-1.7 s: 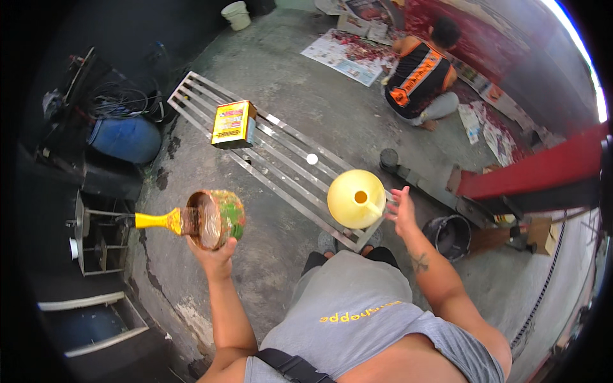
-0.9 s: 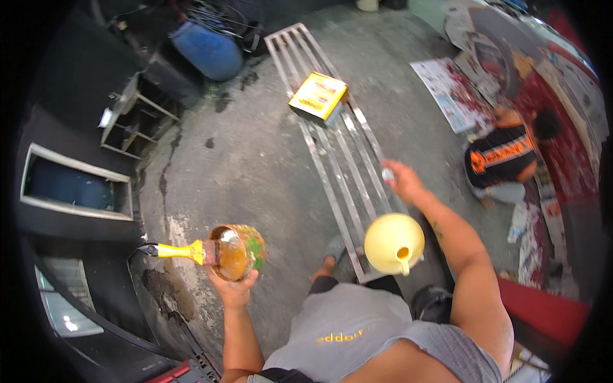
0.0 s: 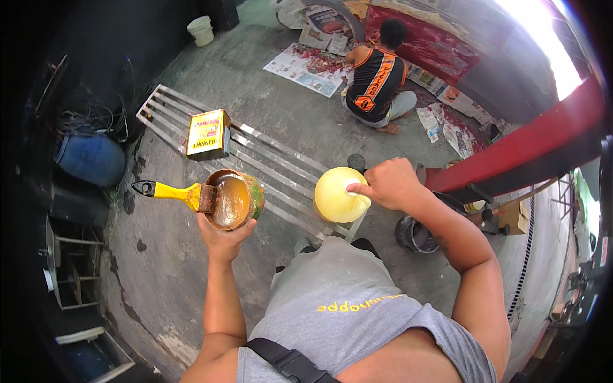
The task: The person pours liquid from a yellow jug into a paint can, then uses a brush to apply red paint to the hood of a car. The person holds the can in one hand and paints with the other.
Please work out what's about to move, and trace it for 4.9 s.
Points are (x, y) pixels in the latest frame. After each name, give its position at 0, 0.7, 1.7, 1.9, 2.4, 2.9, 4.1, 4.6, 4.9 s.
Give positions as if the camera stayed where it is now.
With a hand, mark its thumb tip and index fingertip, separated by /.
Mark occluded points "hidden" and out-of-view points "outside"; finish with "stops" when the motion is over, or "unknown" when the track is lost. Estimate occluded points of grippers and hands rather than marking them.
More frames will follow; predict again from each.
paint-stained open can: (234, 199) (255, 183) (475, 254) (511, 281) (538, 281) (554, 266) (570, 217) (571, 199) (570, 182)
yellow-handled paintbrush: (183, 194) (210, 163) (476, 228) (521, 257) (544, 263) (559, 252) (571, 207) (572, 192) (570, 176)
small white jug cap: (353, 189) (354, 182) (380, 205) (380, 205) hidden hidden hidden hidden hidden
left hand: (254, 220)/(211, 186) (271, 209)/(238, 165) (469, 279)/(474, 236) (504, 299)/(515, 265) (531, 294)/(541, 272) (550, 275)/(556, 257) (569, 223)/(570, 212) (572, 206)/(571, 196) (571, 188)/(569, 178)
right hand: (356, 193)/(371, 184) (352, 193)/(339, 183) (379, 351)/(370, 359) (388, 359)/(384, 362) (448, 346)/(447, 348) (462, 333)/(462, 334) (532, 281)/(531, 283) (558, 238)/(557, 239) (551, 226)/(550, 227)

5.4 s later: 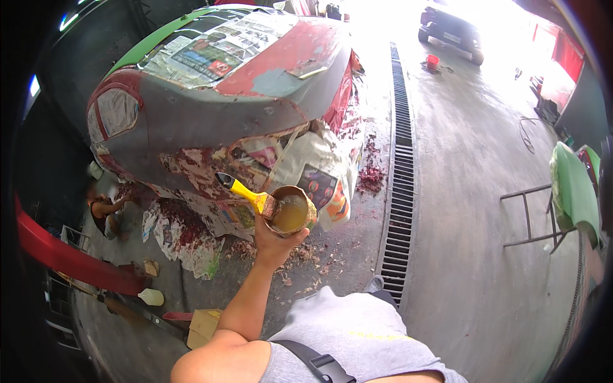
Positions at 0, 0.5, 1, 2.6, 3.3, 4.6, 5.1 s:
paint-stained open can: (290, 211) (310, 169) (308, 145) (356, 106) (343, 73) (290, 68) (254, 82)
yellow-handled paintbrush: (251, 196) (273, 164) (273, 140) (345, 90) (318, 69) (290, 34) (269, 55)
flat paint scraper: (307, 70) (307, 70) (309, 71) (353, 136) (360, 69) hidden hidden
left hand: (307, 229)/(276, 199) (330, 180)/(298, 161) (328, 151)/(287, 141) (374, 101)/(335, 108) (361, 75)/(329, 72) (307, 73)/(275, 66) (269, 86)/(241, 79)
right hand: (401, 340)/(402, 343) (370, 134)/(375, 141) (308, 78)/(309, 89) (362, 133)/(365, 136) (357, 58)/(354, 57) (288, 25)/(283, 23) (276, 40)/(274, 39)

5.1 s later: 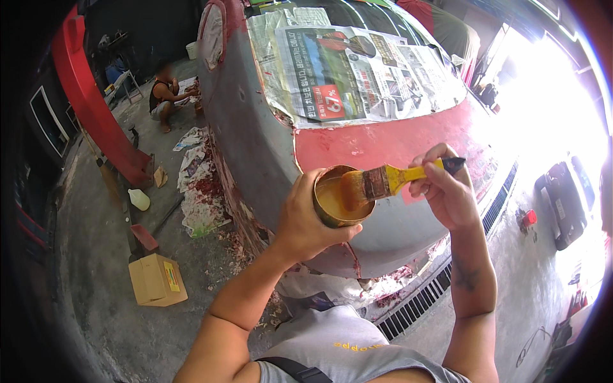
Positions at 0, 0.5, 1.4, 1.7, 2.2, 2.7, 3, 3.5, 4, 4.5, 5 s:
paint-stained open can: (343, 196) (332, 183) (266, 222) (260, 227) (259, 230) (259, 229) (256, 230) (257, 231) (259, 232) stops
yellow-handled paintbrush: (398, 178) (392, 159) (366, 131) (339, 132) (330, 136) (335, 135) (352, 141) (341, 158) (357, 190) (347, 155) (369, 178)
left hand: (355, 224)/(332, 172) (343, 209)/(315, 160) (290, 244)/(256, 203) (282, 250)/(247, 209) (282, 252)/(247, 211) (282, 253)/(246, 210) (280, 254)/(246, 212) (279, 256)/(246, 212) (280, 258)/(246, 213) (283, 260)/(247, 215) (286, 257)/(252, 213)
right hand: (428, 165)/(428, 157) (414, 159)/(427, 149) (373, 113)/(383, 118) (345, 110)/(357, 116) (334, 118)/(348, 123) (337, 120)/(351, 123) (356, 122)/(367, 124) (343, 144)/(357, 143) (357, 181)/(376, 178) (348, 141)/(360, 141) (372, 162)/(387, 161)

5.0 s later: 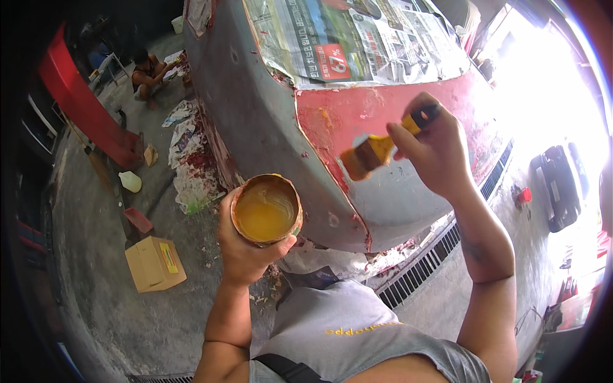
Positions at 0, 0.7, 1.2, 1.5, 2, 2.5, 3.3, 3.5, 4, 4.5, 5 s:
paint-stained open can: (266, 210) (267, 177) (258, 176) (261, 174) (272, 166) (314, 161) (299, 155) (287, 160) (272, 171) (268, 175) (265, 177)
yellow-handled paintbrush: (386, 145) (366, 84) (347, 74) (348, 78) (388, 85) (341, 123) (385, 81) (358, 87) (366, 76) (354, 73) (345, 71)
left hand: (293, 235)/(251, 187) (292, 200)/(254, 156) (286, 199)/(247, 156) (287, 198)/(249, 153) (297, 192)/(262, 144) (332, 190)/(300, 134) (322, 179)/(287, 134) (311, 185)/(274, 140) (299, 197)/(260, 151) (295, 200)/(256, 155) (291, 201)/(253, 157)
right hand: (391, 127)/(406, 127) (369, 61)/(382, 66) (349, 52)/(365, 59) (352, 60)/(366, 64) (393, 67)/(405, 74) (338, 121)/(352, 94) (405, 64)/(404, 71) (372, 69)/(376, 77) (377, 56)/(385, 65) (362, 54)/(373, 61) (348, 54)/(363, 59)

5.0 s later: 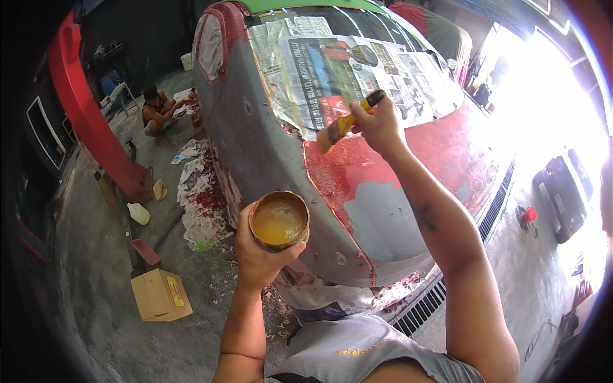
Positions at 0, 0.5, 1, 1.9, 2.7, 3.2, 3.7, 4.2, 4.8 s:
paint-stained open can: (279, 221) (280, 220) (280, 221) (283, 227) (277, 227) (282, 227) (292, 227) stops
yellow-handled paintbrush: (348, 122) (362, 132) (368, 154) (374, 166) (403, 123) (415, 120) (362, 126) (423, 130) (390, 129)
left hand: (302, 242)/(268, 203) (304, 242)/(270, 202) (304, 245)/(267, 201) (307, 250)/(269, 207) (299, 251)/(262, 207) (305, 250)/(267, 206) (311, 248)/(275, 205) (310, 249)/(274, 207) (317, 251)/(279, 207)
right hand: (349, 106)/(363, 109) (368, 115)/(378, 120) (374, 137)/(385, 138) (378, 150)/(389, 148) (406, 105)/(418, 108) (417, 106)/(427, 107) (358, 114)/(366, 110) (425, 112)/(431, 117) (399, 112)/(405, 119)

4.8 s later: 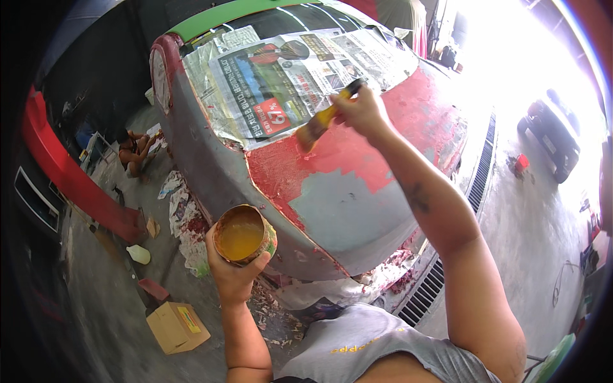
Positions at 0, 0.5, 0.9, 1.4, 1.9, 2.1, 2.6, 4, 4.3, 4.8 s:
paint-stained open can: (244, 236) (245, 236) (234, 243) (236, 241) (252, 234) (265, 231) (285, 227) (235, 251) stops
yellow-handled paintbrush: (328, 116) (296, 128) (354, 114) (371, 125) (354, 110) (282, 175) (289, 200) (306, 168) (326, 144) (293, 152)
left hand: (269, 254)/(228, 220) (271, 253)/(229, 219) (258, 260)/(218, 228) (260, 260)/(218, 225) (276, 254)/(236, 218) (287, 251)/(247, 212) (305, 250)/(264, 208) (260, 265)/(222, 237) stops
right hand: (331, 97)/(342, 101) (298, 111)/(312, 113) (355, 93)/(365, 98) (372, 105)/(383, 107) (367, 87)/(372, 83) (293, 164)/(299, 132) (283, 193)/(292, 171) (317, 151)/(318, 135) (329, 127)/(337, 113) (297, 133)/(305, 118)

